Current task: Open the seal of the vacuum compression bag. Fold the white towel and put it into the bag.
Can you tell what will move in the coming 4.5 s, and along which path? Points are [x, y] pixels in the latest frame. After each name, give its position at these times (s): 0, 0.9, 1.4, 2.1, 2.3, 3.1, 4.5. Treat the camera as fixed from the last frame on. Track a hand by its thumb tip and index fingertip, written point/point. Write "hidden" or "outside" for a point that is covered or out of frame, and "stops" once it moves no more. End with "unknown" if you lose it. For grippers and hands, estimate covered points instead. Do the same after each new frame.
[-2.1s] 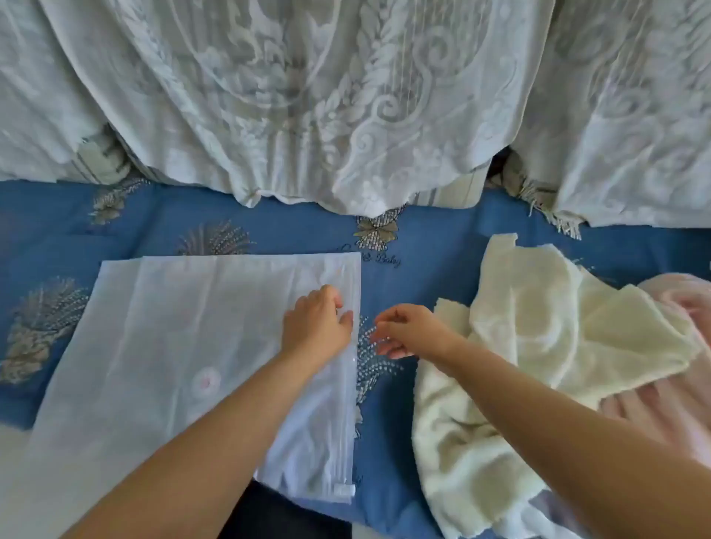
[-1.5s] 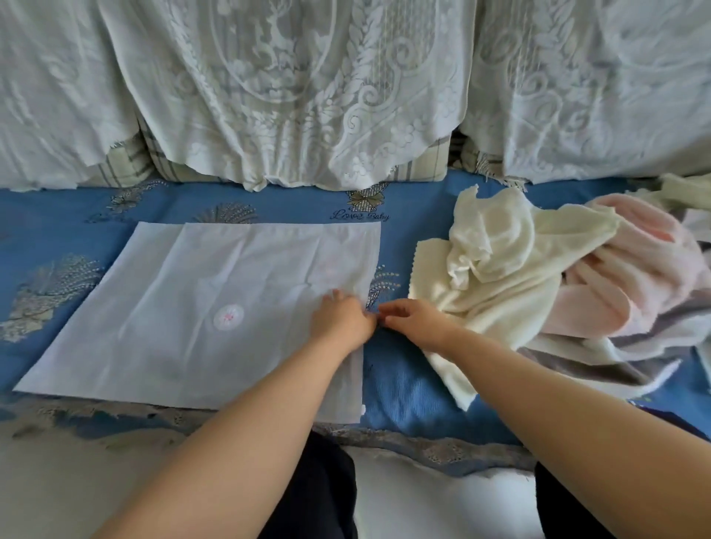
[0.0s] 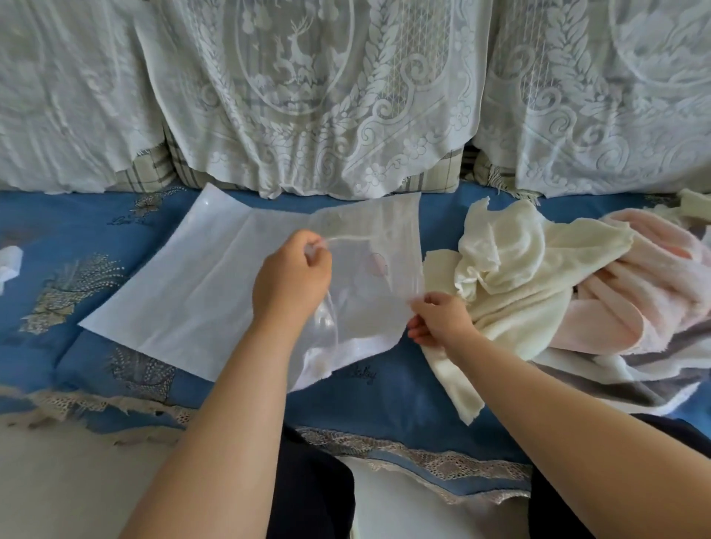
clear vacuum compression bag: [244, 289] [244, 298] [246, 312] stops
small white towel: [500, 244] [500, 244] [501, 244] [538, 319] [526, 318] [556, 325] [536, 374]
left hand: [312, 241]/[320, 236] [345, 230]/[336, 209] [461, 272]/[458, 257] [576, 280]/[588, 301] [528, 218]/[526, 227] [364, 188]/[383, 186] [550, 269]/[554, 279]
right hand: [418, 305]/[413, 309] [409, 315]/[394, 288] [504, 278]/[507, 271] [604, 205]/[574, 235] [594, 304]/[618, 330] [685, 298]/[669, 296] [560, 296]/[578, 301]

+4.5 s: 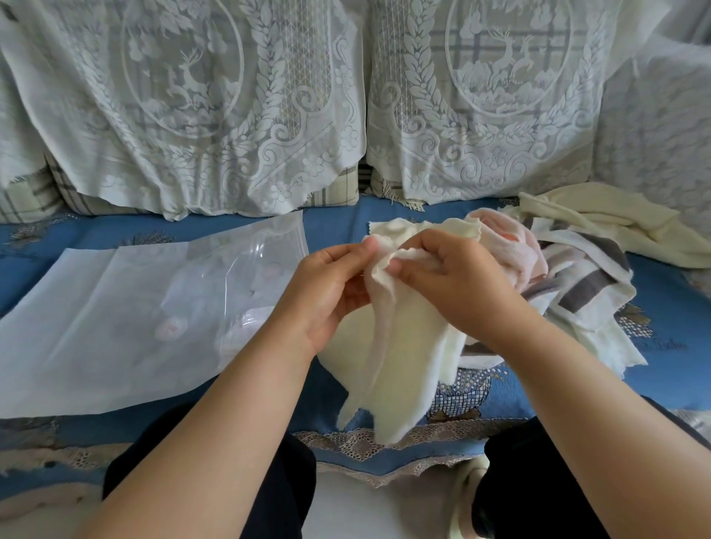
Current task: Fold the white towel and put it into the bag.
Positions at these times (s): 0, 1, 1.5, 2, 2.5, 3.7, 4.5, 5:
small white towel: [405, 339] [426, 347] [437, 353] [434, 375] [400, 359] [386, 335] [403, 211] [388, 339]
left hand: [378, 245]/[390, 254] [424, 264]/[412, 253] [317, 187]/[322, 202] [358, 177]/[366, 188] [340, 185]/[344, 196] [291, 191]/[294, 198] [269, 184]/[279, 195] [320, 318]/[317, 332]
right hand: [389, 264]/[402, 267] [400, 265]/[466, 280] [536, 268]/[519, 301] [469, 445]/[524, 399] [440, 344]/[452, 345] [445, 335]/[427, 273] [501, 176]/[518, 158] [454, 342]/[452, 341]

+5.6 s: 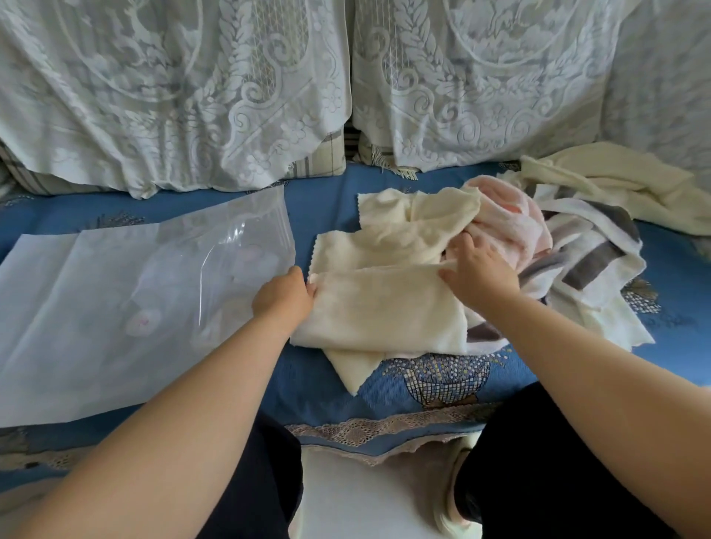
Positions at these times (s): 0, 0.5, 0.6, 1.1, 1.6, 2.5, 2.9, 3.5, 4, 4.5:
clear vacuum compression bag: [133, 311] [133, 311] [133, 311] [133, 311] [133, 311] [102, 320] [99, 320] [92, 322] [104, 323] [119, 318]
small white towel: [383, 311] [369, 314] [371, 312] [433, 294] [430, 304] [227, 263] [214, 262] [198, 285] stops
left hand: [311, 275]/[297, 281] [335, 309]/[306, 311] [332, 300]/[312, 294] [438, 307]/[442, 297] [425, 335]/[412, 291] [186, 240]/[198, 252] [186, 247]/[196, 251] [148, 236]/[155, 242] [184, 225]/[185, 228] [238, 229]/[225, 223]
right hand: [441, 269]/[453, 247] [360, 346]/[376, 279] [359, 335]/[379, 272] [436, 296]/[444, 309] [423, 302]/[433, 316] [267, 272]/[271, 267] [255, 269]/[277, 255] [256, 341]/[268, 344] [285, 328]/[299, 341] [310, 339]/[308, 316]

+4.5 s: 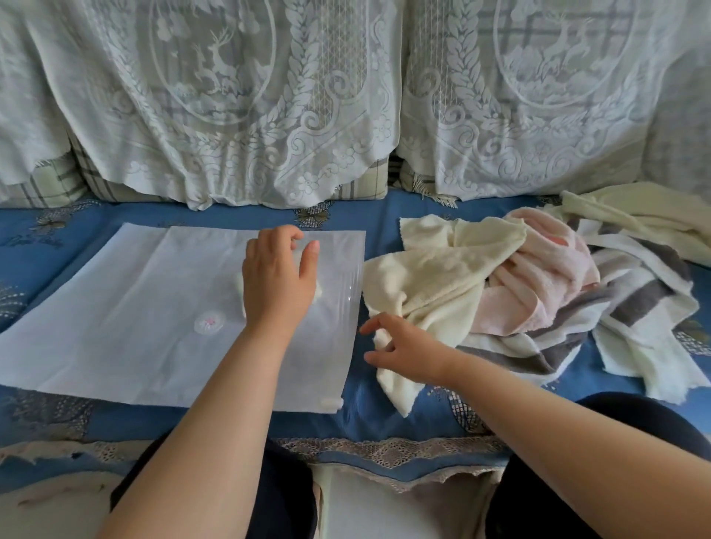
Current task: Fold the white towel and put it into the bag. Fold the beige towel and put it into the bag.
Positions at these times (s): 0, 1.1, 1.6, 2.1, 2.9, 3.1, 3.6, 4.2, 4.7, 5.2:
clear vacuum compression bag: [200, 317] [183, 301] [190, 316] [190, 308] [218, 307] stops
small white towel: [314, 292] [314, 292] [270, 319] [189, 354] [213, 332] stops
beige towel: [644, 217] [644, 217] [644, 217] [644, 217] [644, 217] [644, 217] outside outside [627, 290] [689, 289]
left hand: [310, 242]/[297, 236] [246, 252]/[254, 235] [249, 262]/[260, 241] [241, 265]/[247, 243] [374, 259]/[373, 236] [464, 259]/[465, 241] [490, 253]/[487, 239] [516, 226]/[527, 255] [465, 242]/[448, 252] [444, 240]/[434, 257]
right hand: [364, 352]/[361, 330] [325, 311]/[313, 308] [292, 304]/[279, 312] [272, 335]/[258, 333] [443, 290]/[432, 284] [553, 242]/[540, 229] [593, 231]/[597, 234] [502, 277]/[487, 263] [548, 280]/[541, 298] [618, 254]/[604, 271]

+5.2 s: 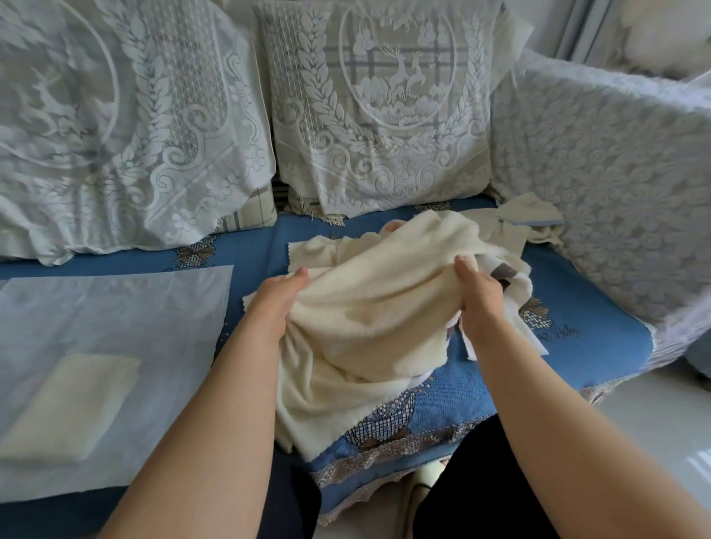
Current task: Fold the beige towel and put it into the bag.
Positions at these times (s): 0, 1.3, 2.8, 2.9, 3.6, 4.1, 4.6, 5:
beige towel: [372, 317] [317, 311] [355, 366] [357, 360] [363, 330] [374, 329] [397, 327] [399, 331]
left hand: [307, 265]/[306, 282] [101, 88]/[82, 89] [219, 329]/[210, 327] [235, 326]/[234, 317] [285, 308]/[258, 306] [292, 310]/[269, 292] [395, 332]/[373, 284] [369, 324]/[332, 317]
right hand: [452, 257]/[446, 273] [523, 121]/[499, 138] [498, 321]/[495, 330] [482, 316]/[491, 333] [443, 274]/[458, 255] [309, 348]/[321, 303] [374, 292]/[394, 290] [391, 311]/[414, 294]

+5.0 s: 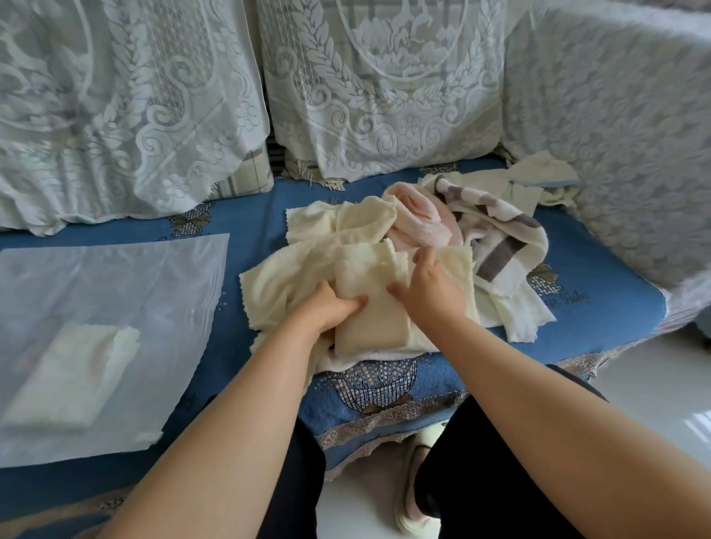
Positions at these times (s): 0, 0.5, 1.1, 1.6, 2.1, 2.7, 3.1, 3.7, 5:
clear vacuum compression bag: [94, 345] [94, 345] [94, 345] outside outside outside outside outside [47, 356]
beige towel: [400, 298] [439, 283] [341, 271] [248, 302] [163, 308] [156, 310] [138, 318] [123, 298] [143, 301]
pale yellow towel with scalloped edges: [306, 261] [306, 261] [306, 261] [306, 261] [306, 261] [306, 261] [306, 261] [306, 261] [378, 303]
left hand: [370, 292]/[332, 285] [408, 286]/[404, 267] [305, 225]/[339, 241] [205, 324]/[174, 297] [129, 320]/[121, 265] [108, 334]/[92, 272] [86, 330]/[87, 267] [123, 334]/[113, 269] [344, 295]/[347, 311]
right hand: [392, 278]/[417, 260] [431, 276]/[433, 273] [367, 243]/[352, 249] [275, 270]/[287, 261] [204, 287]/[211, 280] [215, 280]/[218, 266] [188, 297]/[200, 285] [178, 295]/[198, 279] [466, 252]/[442, 309]

